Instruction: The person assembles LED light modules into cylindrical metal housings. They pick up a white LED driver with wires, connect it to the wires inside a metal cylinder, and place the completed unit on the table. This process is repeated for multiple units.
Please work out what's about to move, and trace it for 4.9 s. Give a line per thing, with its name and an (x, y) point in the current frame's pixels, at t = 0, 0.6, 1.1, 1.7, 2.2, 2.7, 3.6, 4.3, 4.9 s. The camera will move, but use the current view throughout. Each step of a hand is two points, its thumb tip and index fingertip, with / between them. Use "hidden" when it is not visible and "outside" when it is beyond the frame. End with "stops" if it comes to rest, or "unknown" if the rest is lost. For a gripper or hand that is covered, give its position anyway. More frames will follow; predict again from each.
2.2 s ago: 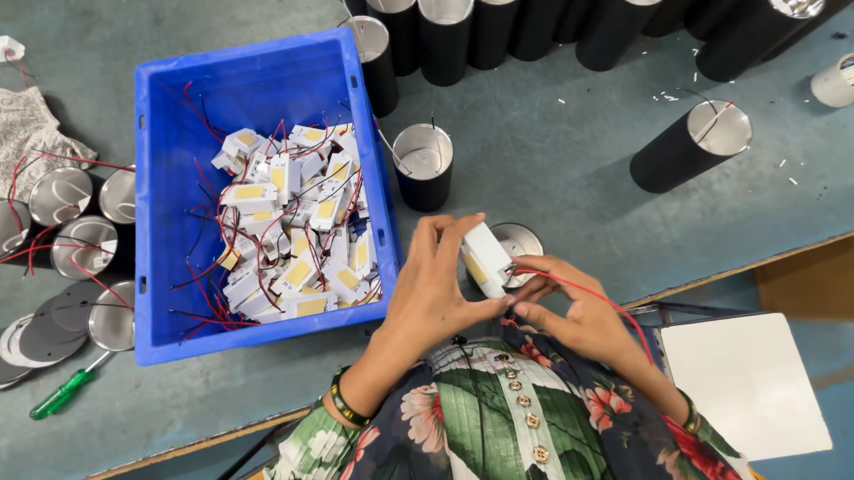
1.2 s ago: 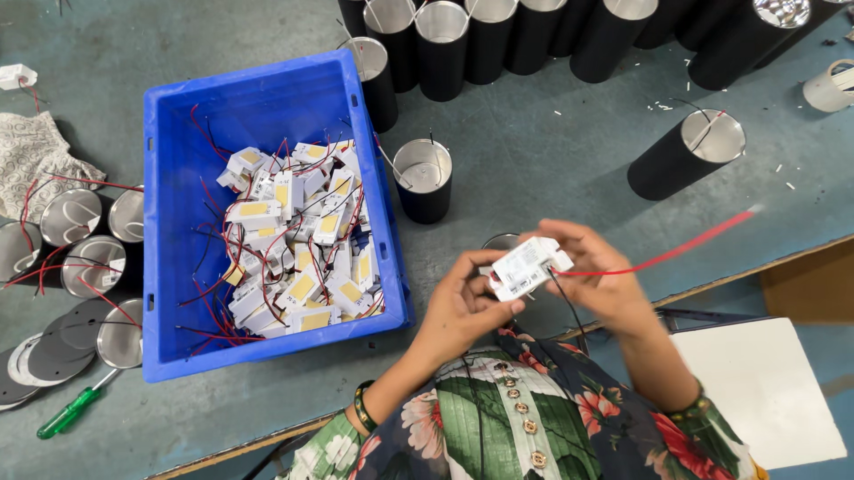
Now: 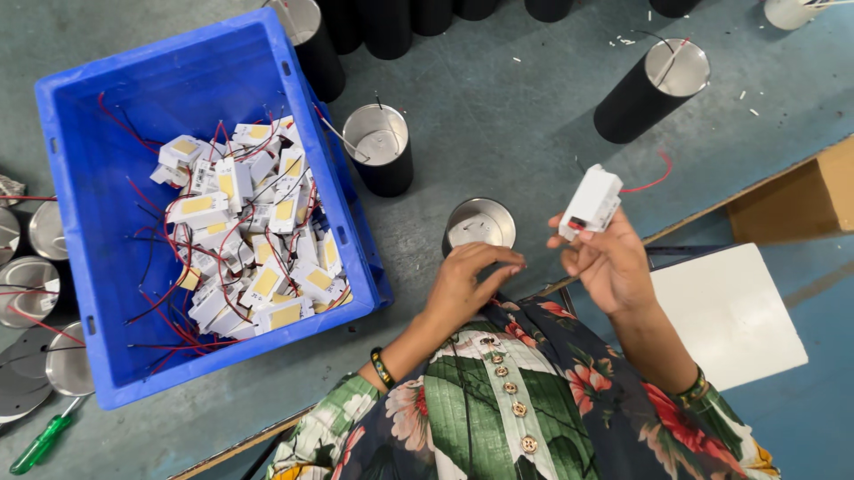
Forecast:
white LED driver with wires: (590, 203) (560, 223) (558, 225) (555, 228) (548, 228) (541, 227) (538, 222) (538, 215) (536, 212)
left hand: (516, 271)/(517, 260) (515, 259)/(513, 253) (522, 258)/(516, 255) (523, 258)/(514, 254) (521, 260)/(511, 256) (521, 257)/(508, 254) (516, 253)/(510, 248) (498, 233)/(500, 224) (504, 243)/(498, 239)
right hand: (587, 232)/(584, 199) (551, 249)/(563, 216) (546, 251)/(563, 215) (543, 253)/(565, 214) (537, 252)/(558, 214) (530, 252)/(551, 215) (536, 250)/(542, 215) (534, 242)/(537, 208) (531, 237)/(543, 199)

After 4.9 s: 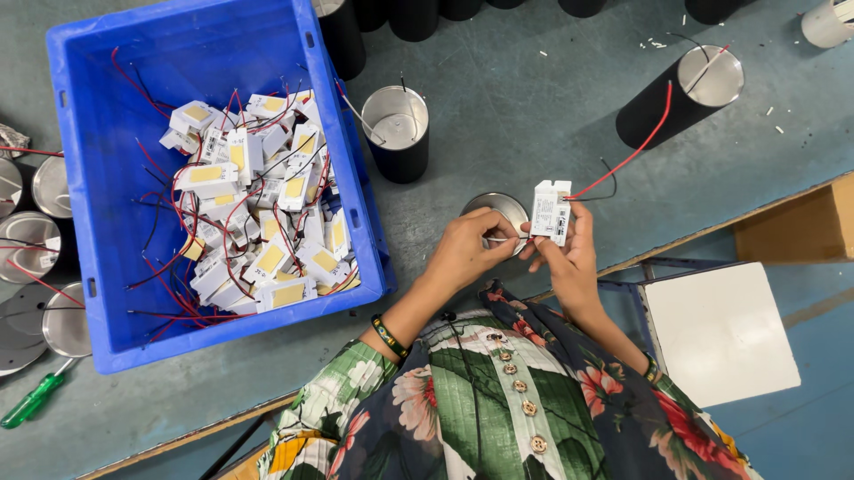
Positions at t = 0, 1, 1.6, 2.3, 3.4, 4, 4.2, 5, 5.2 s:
white LED driver with wires: (550, 212) (540, 212) (506, 197) (520, 194) (513, 201) (522, 204) (523, 202) (527, 194) (533, 195)
yellow adhesive backing paper: hidden hidden hidden (506, 192) (498, 197) (468, 187) (448, 201) hidden hidden
left hand: (515, 240)/(509, 236) (519, 239)/(511, 234) (493, 218)/(484, 188) (503, 212)/(498, 203) (497, 213)/(488, 210) (461, 192)/(460, 192) (425, 205)/(426, 201) (497, 256)/(492, 231) (496, 241)/(493, 228)
right hand: (542, 236)/(558, 199) (535, 236)/(553, 196) (508, 227)/(510, 174) (508, 219)/(511, 178) (499, 225)/(502, 184) (513, 228)/(517, 185) (517, 226)/(521, 183) (533, 214)/(531, 177) (531, 208)/(538, 186)

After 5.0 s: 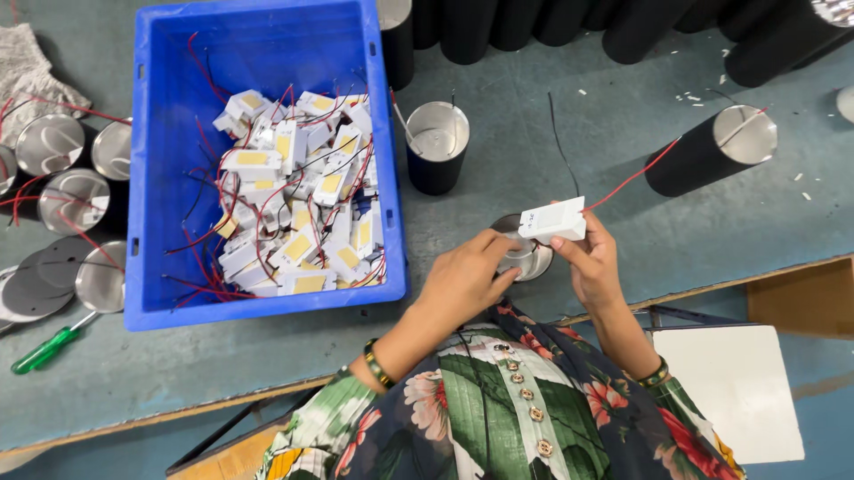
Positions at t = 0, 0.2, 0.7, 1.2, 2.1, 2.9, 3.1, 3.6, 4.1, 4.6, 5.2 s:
white LED driver with wires: (552, 221) (558, 223) (516, 225) (515, 239) (497, 252) (500, 257) (511, 251) (514, 252) (527, 250) (336, 297) (169, 337)
black metal cylinder housing: (519, 251) (516, 248) (514, 257) (511, 257) (505, 251) (510, 251) (513, 251) (511, 252) (536, 249) (207, 352) (177, 336)
left hand: (516, 277)/(514, 251) (515, 263)/(513, 250) (496, 236)/(498, 228) (494, 229)/(495, 219) (488, 242)/(485, 229) (487, 255)/(485, 241) (487, 276)/(484, 261) (430, 273)/(427, 253) (524, 332)/(501, 232) (220, 403)/(106, 414) (209, 319)/(152, 355)
right hand: (555, 242)/(557, 207) (553, 236)/(562, 216) (534, 233)/(545, 219) (539, 250)/(520, 219) (514, 251)/(511, 243) (510, 261)/(501, 241) (532, 235)/(528, 210) (526, 291)/(536, 232) (550, 282)/(559, 179) (438, 261)/(425, 155) (470, 210)/(476, 168)

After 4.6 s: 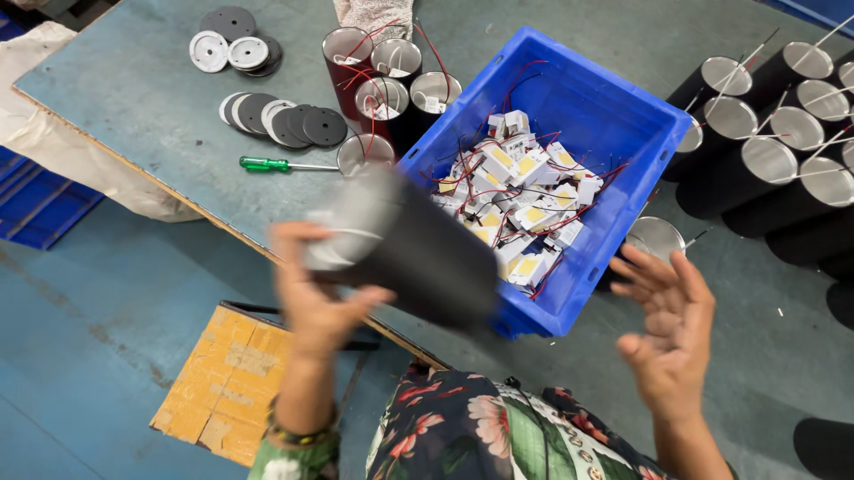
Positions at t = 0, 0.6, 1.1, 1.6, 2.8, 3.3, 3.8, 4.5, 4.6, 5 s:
white LED driver with wires: (475, 292) (332, 220) (348, 210) stops
black metal cylinder housing: (407, 253) (335, 223) (352, 214) stops
black metal cylinder housing: (646, 249) (646, 249) (624, 264) (602, 383) (619, 387) (616, 398) (619, 386) (642, 381) stops
white LED driver with wires: hidden hidden hidden hidden (604, 280) (669, 384) (737, 455) (685, 439) (671, 434) (646, 428)
left hand: (393, 293)/(327, 236) (361, 230)/(313, 221) (391, 190)/(368, 166) (526, 226)/(526, 204) (595, 306)/(575, 271) (625, 413)/(635, 391) (593, 381)/(601, 349) (604, 416)/(607, 406) (608, 423)/(612, 413) (615, 425)/(617, 417)
right hand: (628, 337)/(677, 256) (615, 320)/(648, 294) (609, 286)/(628, 285) (608, 432)/(623, 414) (586, 391)/(604, 351) (646, 402)/(666, 363) outside/(741, 435) (651, 451)/(681, 430) (638, 448)/(674, 426) (620, 447)/(665, 420)

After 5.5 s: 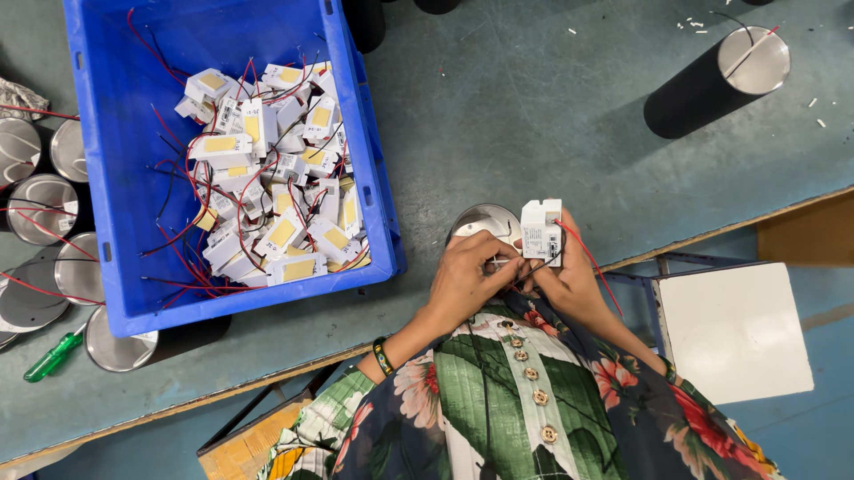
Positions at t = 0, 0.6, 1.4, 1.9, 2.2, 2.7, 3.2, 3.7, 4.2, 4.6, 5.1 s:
white LED driver with wires: (542, 232) (540, 223) (550, 221) (551, 222) (549, 223) (545, 223) (543, 223) (522, 211) (515, 205) stops
left hand: (518, 263)/(514, 257) (513, 254)/(508, 244) (509, 250)/(513, 239) (514, 254)/(515, 244) (517, 256)/(514, 245) (518, 257)/(516, 244) (523, 255)/(517, 246) (504, 228)/(500, 198) (492, 222)/(493, 204) stops
right hand: (536, 260)/(550, 207) (533, 255)/(539, 212) (542, 249)/(546, 220) (542, 247)/(552, 213) (541, 246)/(554, 209) (540, 251)/(553, 207) (539, 251)/(550, 210) (527, 238)/(532, 185) (513, 224)/(514, 185) (521, 224)/(516, 192) (522, 220)/(515, 192)

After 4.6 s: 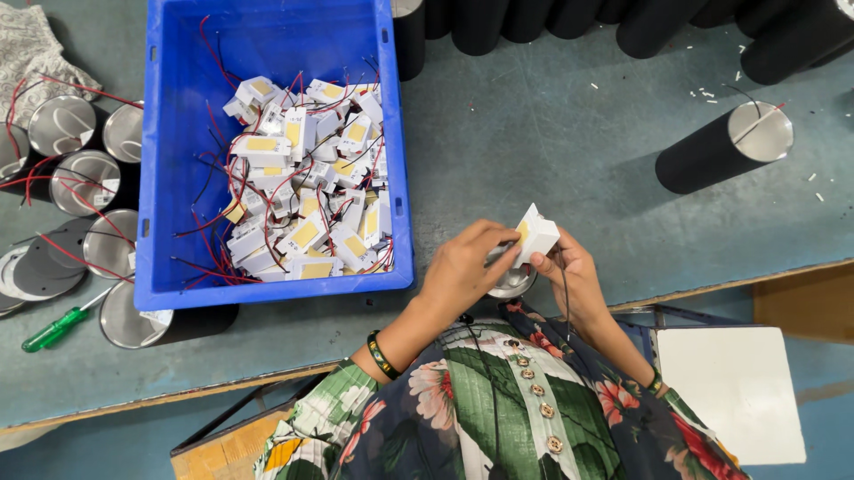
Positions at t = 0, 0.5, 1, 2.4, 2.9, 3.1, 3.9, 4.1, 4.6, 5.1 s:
white LED driver with wires: (535, 236) (534, 233) (533, 232) (535, 200) (512, 232) (512, 234) (532, 251) (536, 246) (519, 249) (506, 261)
left hand: (516, 251)/(513, 235) (510, 248)/(509, 236) (511, 248)/(505, 241) (538, 230)/(524, 196) (508, 260)/(495, 221) (503, 260)/(497, 226) (500, 256)/(496, 224) (497, 271)/(489, 241) (483, 265)/(487, 260) (475, 274)/(488, 240)

